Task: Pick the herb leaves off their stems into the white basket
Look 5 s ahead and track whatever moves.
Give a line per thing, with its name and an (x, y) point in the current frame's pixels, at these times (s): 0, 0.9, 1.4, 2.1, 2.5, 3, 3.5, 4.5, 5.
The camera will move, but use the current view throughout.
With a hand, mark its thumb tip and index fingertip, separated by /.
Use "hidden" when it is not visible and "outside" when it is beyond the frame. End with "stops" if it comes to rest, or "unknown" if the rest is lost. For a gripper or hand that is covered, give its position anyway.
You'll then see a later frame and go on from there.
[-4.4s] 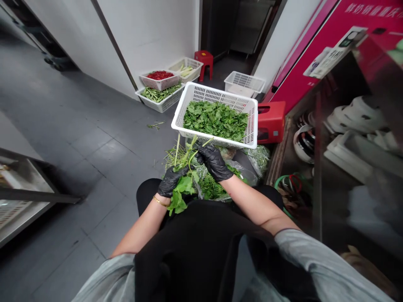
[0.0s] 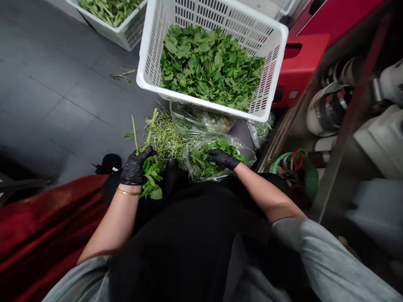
bunch of leafy herb stems: hidden (158, 159) (168, 169) (155, 178) (165, 175) (148, 167) (171, 177) (153, 180) (163, 184)
right hand: (206, 159)/(204, 158) (226, 72)/(228, 64) (178, 154)/(180, 150) (178, 170)/(180, 168) (175, 171)/(178, 170) (234, 51)/(238, 50) (184, 142)/(182, 143) (184, 172)/(181, 163) (178, 185)/(177, 178)

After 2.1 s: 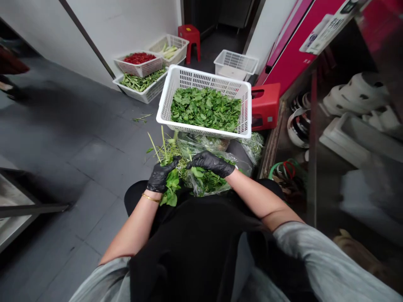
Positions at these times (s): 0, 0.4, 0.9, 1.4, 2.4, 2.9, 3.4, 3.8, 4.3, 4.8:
bunch of leafy herb stems: (170, 174) (177, 173) (165, 170) (181, 175) (168, 176) (175, 180) (175, 183) (172, 183) (171, 183) (142, 173)
left hand: (184, 163)/(182, 158) (181, 161)/(180, 159) (166, 156)/(166, 157) (182, 165)/(181, 165) (178, 171)/(178, 167) (184, 170)/(182, 170) (187, 177)/(183, 173) (184, 176)/(184, 173) (179, 169)/(181, 168) (149, 160)/(153, 161)
right hand: (186, 166)/(187, 168) (184, 169)/(186, 171) (215, 98)/(219, 97) (190, 147)/(188, 151) (191, 170)/(188, 166) (186, 179)/(185, 177) (188, 175)/(189, 176) (188, 184)/(185, 186) (183, 184)/(183, 183) (194, 176)/(193, 181)

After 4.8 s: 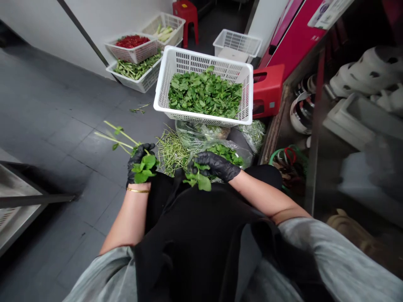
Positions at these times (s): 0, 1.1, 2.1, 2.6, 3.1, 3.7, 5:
bunch of leafy herb stems: (140, 159) (179, 171) (162, 158) (175, 157) (170, 172) (161, 174) (184, 169)
left hand: (146, 146)/(150, 147) (187, 164)/(185, 158) (168, 147)/(167, 150) (177, 150)/(177, 151) (178, 160)/(176, 159) (165, 159)/(169, 157) unknown
right hand: (192, 160)/(191, 165) (185, 159)/(186, 159) (214, 88)/(216, 90) (188, 138)/(186, 140) (179, 165)/(180, 169) (178, 164)/(182, 164) (196, 166)/(195, 166)

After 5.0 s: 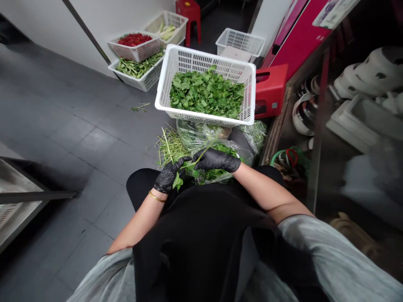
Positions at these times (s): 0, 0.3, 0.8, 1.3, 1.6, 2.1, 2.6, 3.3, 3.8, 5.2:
bunch of leafy herb stems: (184, 169) (178, 171) (177, 174) (185, 172) (182, 166) (181, 155) (168, 148) (201, 94) (199, 88) hidden
right hand: (196, 166)/(195, 166) (196, 157)/(191, 153) (201, 158)/(198, 157) (192, 158)/(190, 157) (191, 159)/(190, 159) (182, 145)/(182, 148) (176, 139)/(176, 142) (203, 89)/(206, 97) (209, 88)/(207, 88) (215, 157)/(213, 157)

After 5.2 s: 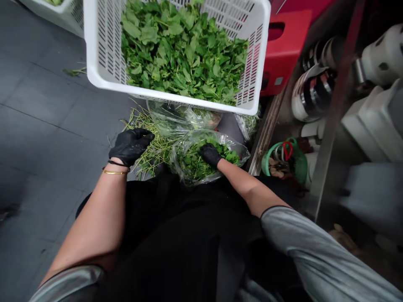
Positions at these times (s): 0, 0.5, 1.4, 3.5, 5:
small leafy herb sprig: hidden hidden hidden (177, 192) (175, 213)
left hand: (153, 136)/(152, 134) (158, 137)/(158, 135) (183, 150)/(182, 146) unknown

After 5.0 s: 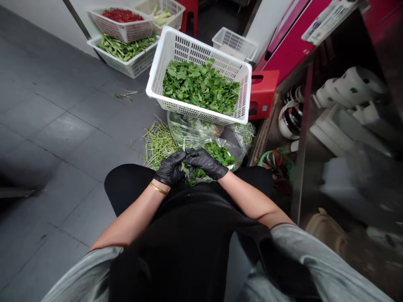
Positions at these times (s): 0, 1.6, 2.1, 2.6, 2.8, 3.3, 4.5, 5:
small leafy herb sprig: (186, 166) (200, 165) (189, 167) (192, 169) (191, 165) hidden hidden hidden
right hand: (183, 161)/(184, 160) (203, 155)/(201, 155) (193, 167)/(188, 157) (193, 164)/(194, 163) (205, 152)/(203, 153) (200, 149)/(200, 151) (220, 158)/(215, 153) (216, 159)/(211, 158)

